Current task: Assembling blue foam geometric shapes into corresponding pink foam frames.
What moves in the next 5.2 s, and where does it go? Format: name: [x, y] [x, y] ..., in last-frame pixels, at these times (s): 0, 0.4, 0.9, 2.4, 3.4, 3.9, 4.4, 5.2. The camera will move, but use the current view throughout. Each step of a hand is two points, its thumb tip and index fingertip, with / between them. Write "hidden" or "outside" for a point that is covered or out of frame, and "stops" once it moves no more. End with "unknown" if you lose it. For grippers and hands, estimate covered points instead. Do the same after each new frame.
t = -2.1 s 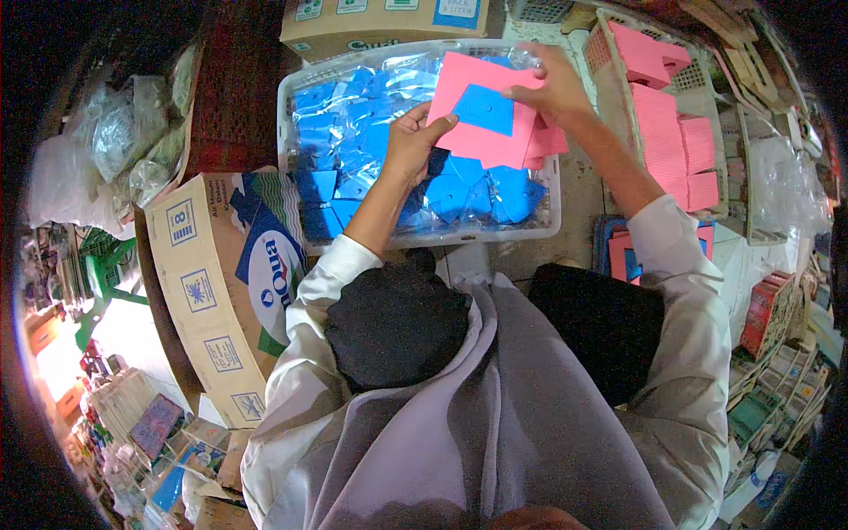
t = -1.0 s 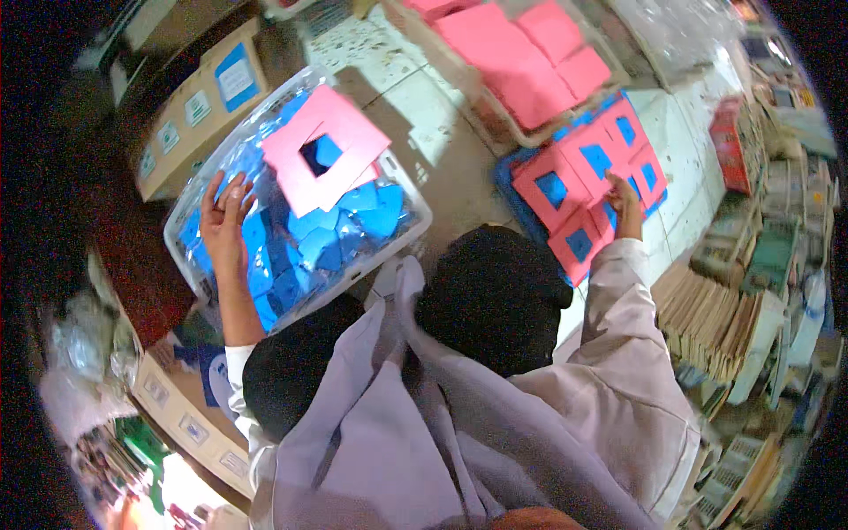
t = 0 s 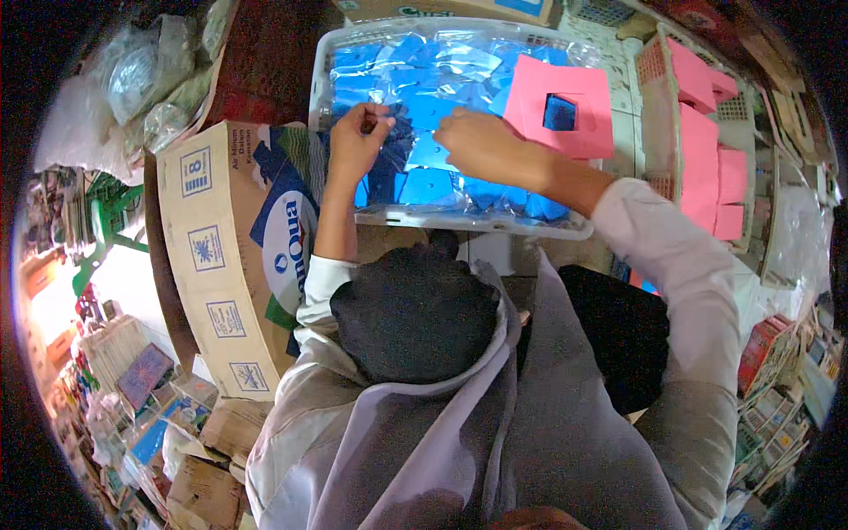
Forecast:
pink foam frame with trapezoid cutout: [559, 111] [559, 111] [547, 110] [707, 293] hidden hidden hidden [718, 285]
blue foam trapezoid: hidden [448, 124] [571, 92] [704, 293] hidden hidden hidden [717, 285]
pink foam frame with trapezoid cutout: hidden hidden hidden [521, 106] [535, 92] [519, 72] [523, 82] [706, 244]
blue foam trapezoid: hidden hidden hidden hidden hidden [439, 167] [526, 81] [707, 245]
left hand: [393, 124]/[385, 116] [427, 126]/[422, 119] [519, 111]/[494, 102] [423, 112]/[419, 94] [522, 89]/[494, 64] [489, 76]/[486, 57] [493, 92]/[496, 85] [574, 131]/[576, 109]
right hand: [458, 156]/[452, 146] [477, 131]/[471, 111] [596, 86]/[591, 77] [707, 307]/[708, 313] [518, 178]/[506, 161] [461, 174]/[440, 143] [536, 79]/[525, 61] [684, 260]/[693, 247]

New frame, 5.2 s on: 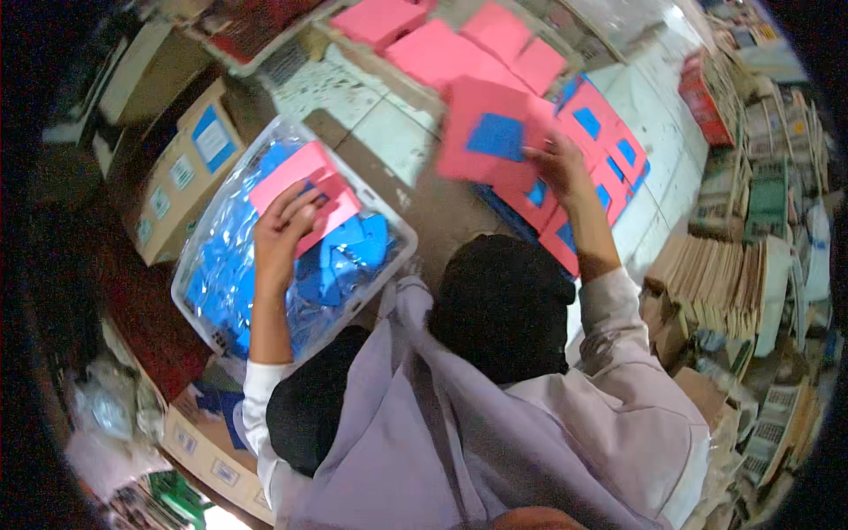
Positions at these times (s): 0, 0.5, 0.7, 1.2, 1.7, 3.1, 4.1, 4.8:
pink foam frame with trapezoid cutout: [496, 135] [537, 189] stops
blue foam trapezoid: [496, 135] [537, 189] stops
pink foam frame with trapezoid cutout: [306, 196] [306, 196] [306, 196] [309, 195] [308, 189] [569, 167] hidden hidden
left hand: [309, 208]/[304, 184] [252, 225]/[246, 210] [271, 232]/[261, 226] [311, 216]/[287, 218] [305, 220]/[285, 215] [314, 223]/[301, 194] [225, 291]/[215, 287] [232, 308]/[229, 299]
right hand: [525, 153]/[525, 131] [557, 207]/[559, 203] [584, 184]/[585, 191] [248, 248]/[236, 243] [241, 260]/[221, 251] [587, 188]/[591, 176] [296, 156]/[283, 146] [252, 292]/[240, 287]

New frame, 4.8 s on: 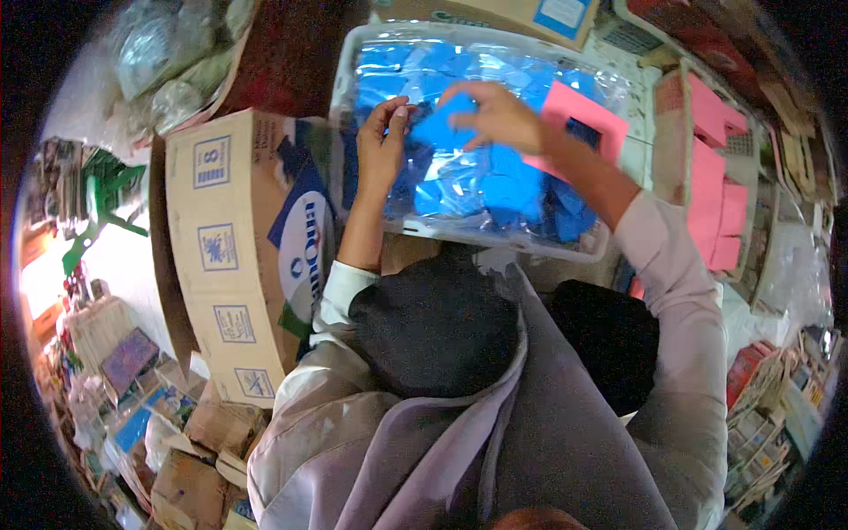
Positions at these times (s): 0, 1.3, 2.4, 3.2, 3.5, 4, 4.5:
pink foam frame with trapezoid cutout: [579, 134] [602, 143] [668, 358] hidden hidden hidden hidden
blue foam trapezoid: [441, 125] [600, 144] [698, 370] hidden hidden hidden hidden
pink foam frame with trapezoid cutout: hidden hidden [637, 173] [571, 137] [582, 130] [583, 141] [577, 140]
left hand: [407, 112]/[410, 102] [555, 140]/[547, 117] [660, 216]/[668, 194] [548, 130]/[524, 108] [561, 142]/[551, 117] [559, 158]/[541, 127] [559, 141]/[544, 111]
right hand: [457, 129]/[447, 111] [711, 143]/[713, 120] [659, 368]/[662, 368] [675, 147]/[679, 142] [426, 148]/[415, 137] [391, 190]/[375, 158] [399, 145]/[382, 123]

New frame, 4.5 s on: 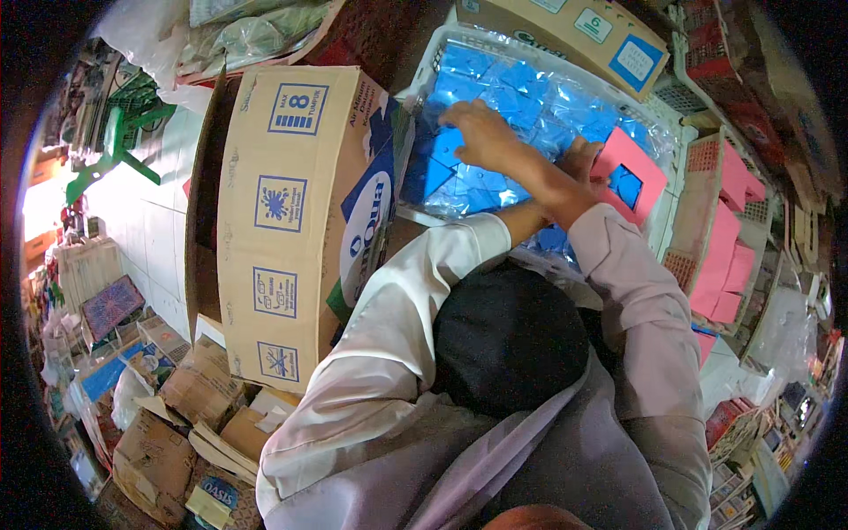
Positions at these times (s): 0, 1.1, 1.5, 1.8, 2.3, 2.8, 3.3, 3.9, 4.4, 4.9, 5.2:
pink foam frame with trapezoid cutout: [624, 182] [599, 165] [614, 169] [596, 162] [673, 212] [684, 393] [674, 390] stops
blue foam trapezoid: [448, 146] [597, 163] [621, 177] [638, 188] [667, 208] [683, 393] [672, 390] stops
pink foam frame with trapezoid cutout: hidden [631, 193] [631, 193] [631, 193] [631, 193] [631, 193] [631, 193] [631, 193] [628, 177] [648, 184] [691, 242]
blue foam trapezoid: hidden hidden hidden hidden hidden hidden hidden [661, 200] [643, 186] [643, 182] [684, 240]
left hand: [606, 179]/[599, 148] [580, 164]/[579, 151] [586, 168]/[583, 153] [571, 146]/[571, 134] [662, 209]/[664, 191] [390, 132]/[384, 105] [391, 172]/[402, 143] [667, 177]/[661, 161] [605, 170]/[597, 156] [614, 176]/[613, 158] [649, 211]/[651, 182]
right hand: [460, 149]/[448, 124] [600, 150]/[604, 149] [515, 139]/[522, 130] [561, 107]/[559, 74] [689, 239]/[689, 222] [684, 405]/[680, 411] [655, 404]/[649, 410] [673, 205]/[691, 160] [653, 189]/[654, 176] [665, 186]/[686, 185] [688, 261]/[695, 239]

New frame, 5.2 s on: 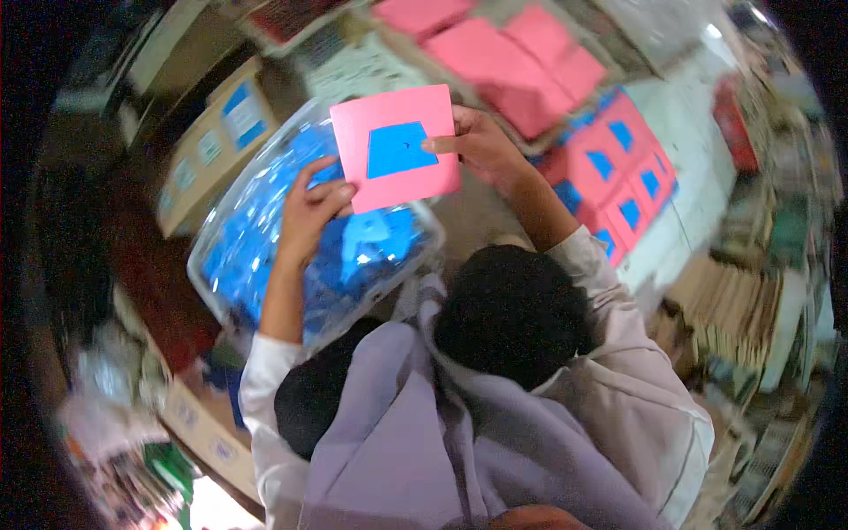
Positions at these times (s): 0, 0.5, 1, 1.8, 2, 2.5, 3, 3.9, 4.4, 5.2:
pink foam frame with trapezoid cutout: [396, 147] [605, 182] [567, 197] stops
blue foam trapezoid: [400, 148] [606, 181] [567, 197] stops
stack of pink foam frames: hidden hidden hidden [527, 33] [527, 33] [507, 25] [521, 35] outside [430, 61] [343, 154]
left hand: [348, 189]/[336, 162] [322, 189]/[308, 165] [247, 232]/[236, 219] [248, 312]/[234, 302] [251, 308]/[237, 297] [257, 294]/[240, 282] [269, 304]/[249, 290] [267, 278]/[245, 257] [409, 84]/[390, 52] [328, 173]/[322, 170]
right hand: [431, 149]/[417, 122] [614, 194]/[621, 195] [601, 204]/[606, 203] [542, 41]/[534, 24] [541, 45]/[522, 14] [523, 22]/[498, 4] [535, 33]/[511, 29] outside [451, 36]/[423, 33] [559, 34]/[526, 24]

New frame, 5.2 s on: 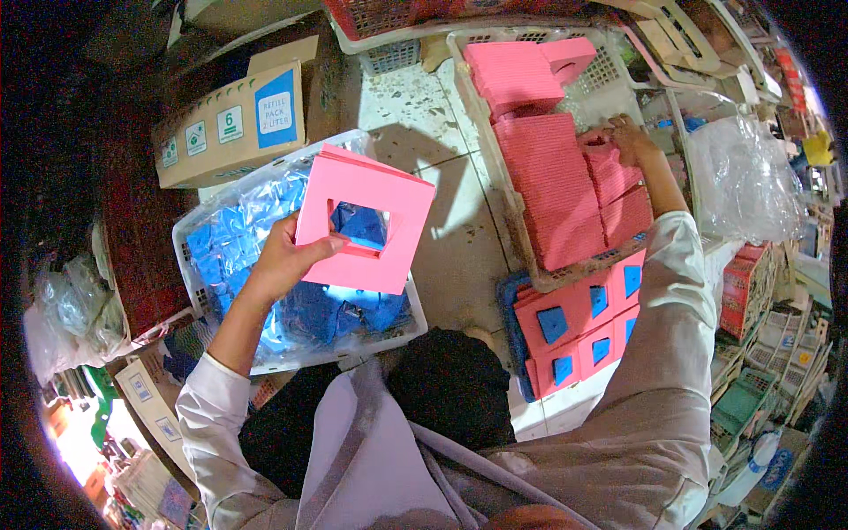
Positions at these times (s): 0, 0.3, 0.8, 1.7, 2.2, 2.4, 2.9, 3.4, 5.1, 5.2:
stack of pink foam frames: [360, 221] [363, 217] [336, 222] [232, 232] [236, 241] [235, 248] [248, 249] [243, 234] [182, 170] [181, 173]
pink foam frame with trapezoid cutout: [600, 142] [605, 142] [609, 102] hidden hidden hidden hidden hidden hidden hidden
left hand: [338, 242]/[334, 229] [340, 237]/[335, 219] [314, 240]/[309, 229] [178, 267]/[223, 227] [187, 273]/[217, 238] [183, 278]/[211, 240] [194, 271]/[225, 237] [185, 268]/[215, 229] [124, 220]/[156, 186] [124, 221]/[156, 186]
right hand: [628, 155]/[603, 126] [627, 144]/[618, 131] [639, 95]/[634, 84] [237, 211]/[244, 168] [239, 218]/[243, 183] [235, 227]/[235, 194] [247, 227]/[250, 200] [250, 200]/[257, 179] [197, 125]/[208, 107] [195, 129]/[204, 110]

